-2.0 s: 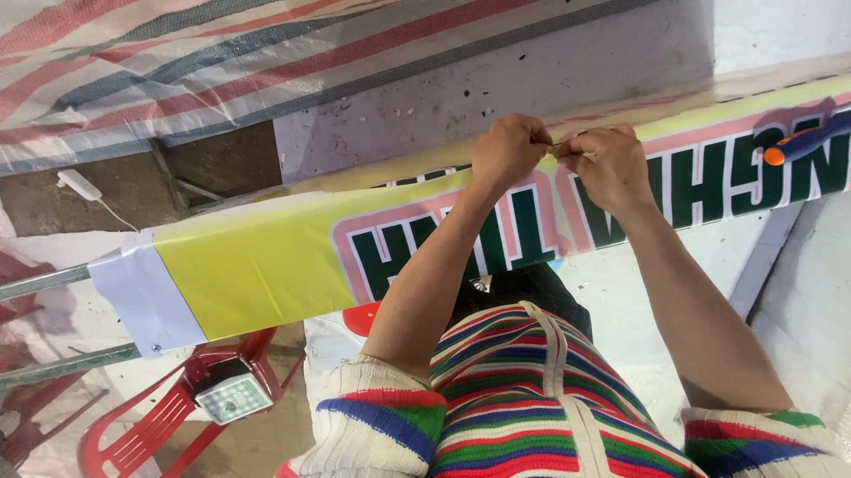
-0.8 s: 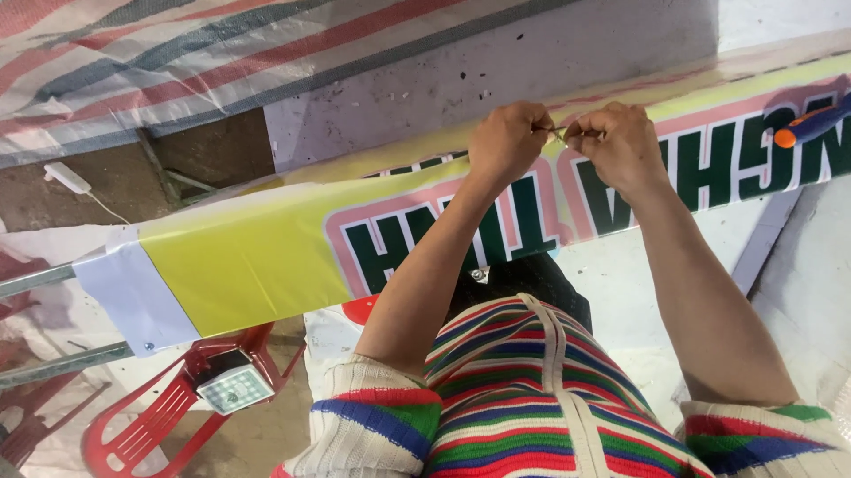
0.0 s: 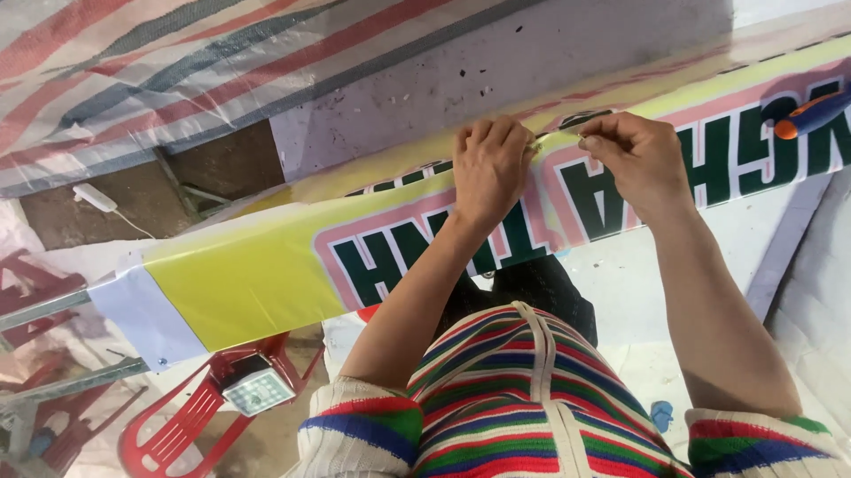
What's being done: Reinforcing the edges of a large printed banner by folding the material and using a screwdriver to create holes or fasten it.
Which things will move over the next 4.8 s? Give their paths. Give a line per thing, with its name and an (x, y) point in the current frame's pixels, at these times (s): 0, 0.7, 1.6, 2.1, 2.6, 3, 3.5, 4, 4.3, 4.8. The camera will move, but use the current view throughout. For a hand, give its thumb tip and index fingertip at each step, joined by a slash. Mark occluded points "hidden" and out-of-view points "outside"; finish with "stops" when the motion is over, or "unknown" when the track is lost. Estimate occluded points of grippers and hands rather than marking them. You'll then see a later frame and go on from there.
small metal screw: (581, 138) (580, 179) (557, 155) (542, 140) (547, 141) (550, 142) (542, 134) (543, 133) (546, 133) hidden
left hand: (527, 152)/(524, 144) (531, 152)/(521, 143) (529, 144)/(522, 138) (528, 137)/(527, 129) (559, 142)/(545, 140) (522, 138)/(518, 140) (512, 130)/(515, 141) (519, 125)/(520, 135) (518, 124)/(519, 138) (534, 135)/(530, 133)
right hand: (583, 141)/(579, 132) (584, 181)/(578, 177) (581, 189)/(577, 183) (555, 146)/(548, 133) (555, 142)/(552, 131) (555, 147)/(553, 137) (551, 141)/(552, 128) (553, 138)/(556, 127) (555, 139)/(557, 131) (548, 146)/(550, 140)

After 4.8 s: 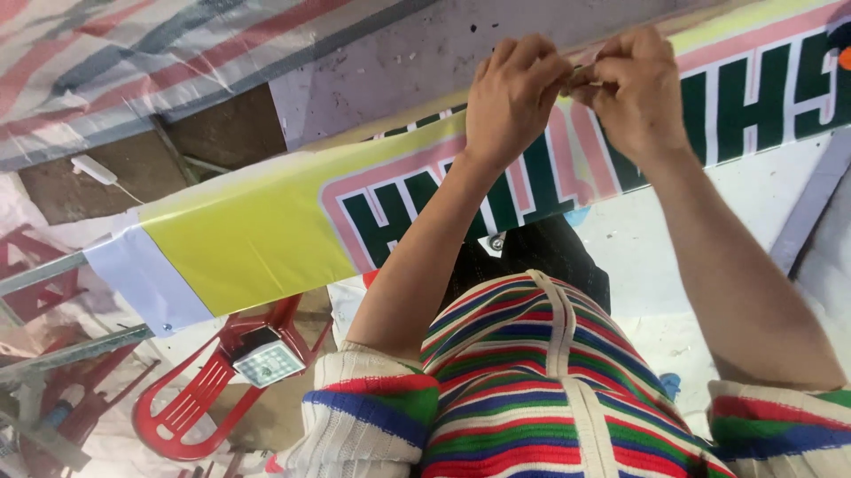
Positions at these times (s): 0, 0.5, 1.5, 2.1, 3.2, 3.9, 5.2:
blue and orange screwdriver: (844, 56) (844, 56) hidden hidden hidden hidden (848, 38)
left hand: (566, 71)/(562, 69) (556, 76)/(559, 71) (556, 70)/(558, 65) (557, 68)/(560, 65) (558, 70)/(558, 69) (549, 63)/(551, 72) (554, 80)/(561, 71)
right hand: (579, 88)/(582, 80) (573, 87)/(571, 90) (587, 78)/(584, 68) (586, 74)/(586, 61) (585, 77)/(591, 62) (576, 77)/(574, 59) outside

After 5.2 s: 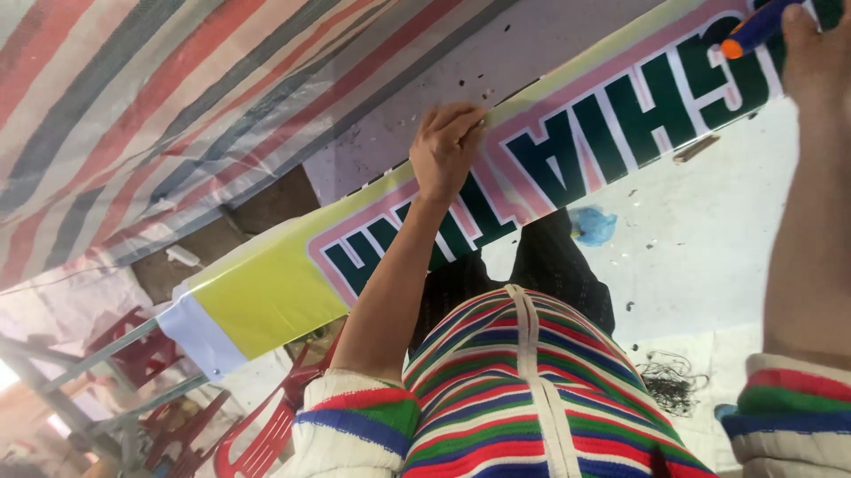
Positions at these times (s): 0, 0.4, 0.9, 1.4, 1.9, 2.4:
blue and orange screwdriver: (771, 19) (735, 57) (705, 121) (601, 138) (595, 136) (592, 135)
right hand: (790, 10)/outside (746, 32)/(759, 25) (725, 140)/(741, 106) (603, 139)/(633, 114) stops

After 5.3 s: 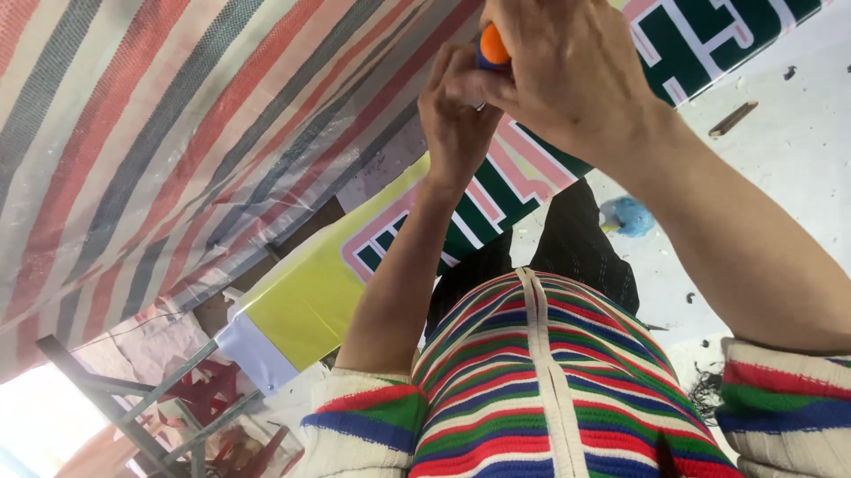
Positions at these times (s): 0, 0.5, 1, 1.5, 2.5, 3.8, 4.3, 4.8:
blue and orange screwdriver: (491, 53) (498, 75) (497, 84) (495, 85) (496, 88) (500, 88) (507, 97) (502, 101)
left hand: (513, 75)/(496, 56) (511, 96)/(496, 61) (530, 98)/(519, 55) (531, 99)/(520, 66) (521, 98)/(512, 67) (513, 101)/(515, 80) (526, 106)/(518, 79) (516, 101)/(511, 87)
right hand: (454, 83)/(490, 19) (494, 90)/(487, 58) (496, 97)/(511, 44) (492, 112)/(504, 59) (492, 111)/(505, 57) (478, 120)/(501, 46) (500, 117)/(508, 74) (505, 110)/(488, 86)

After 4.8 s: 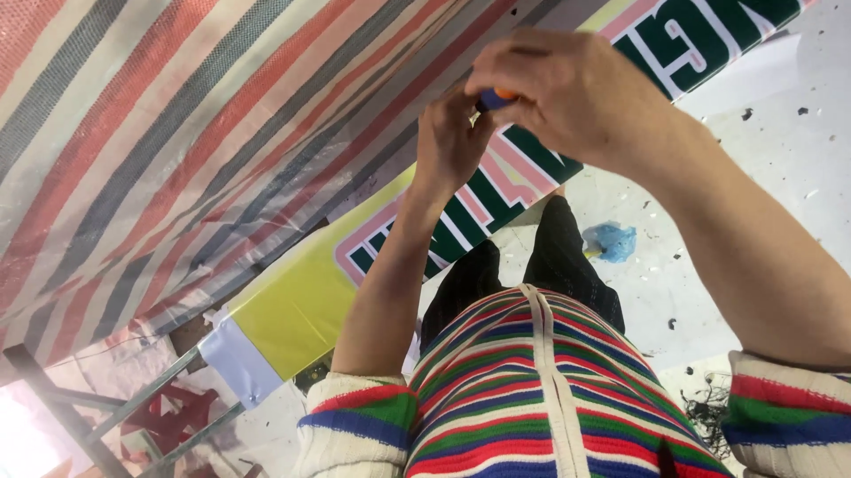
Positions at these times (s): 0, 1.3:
blue and orange screwdriver: (491, 100) (480, 72)
left hand: (503, 110)/(498, 98) (499, 95)/(491, 74)
right hand: (493, 108)/(479, 86) (470, 92)/(482, 49)

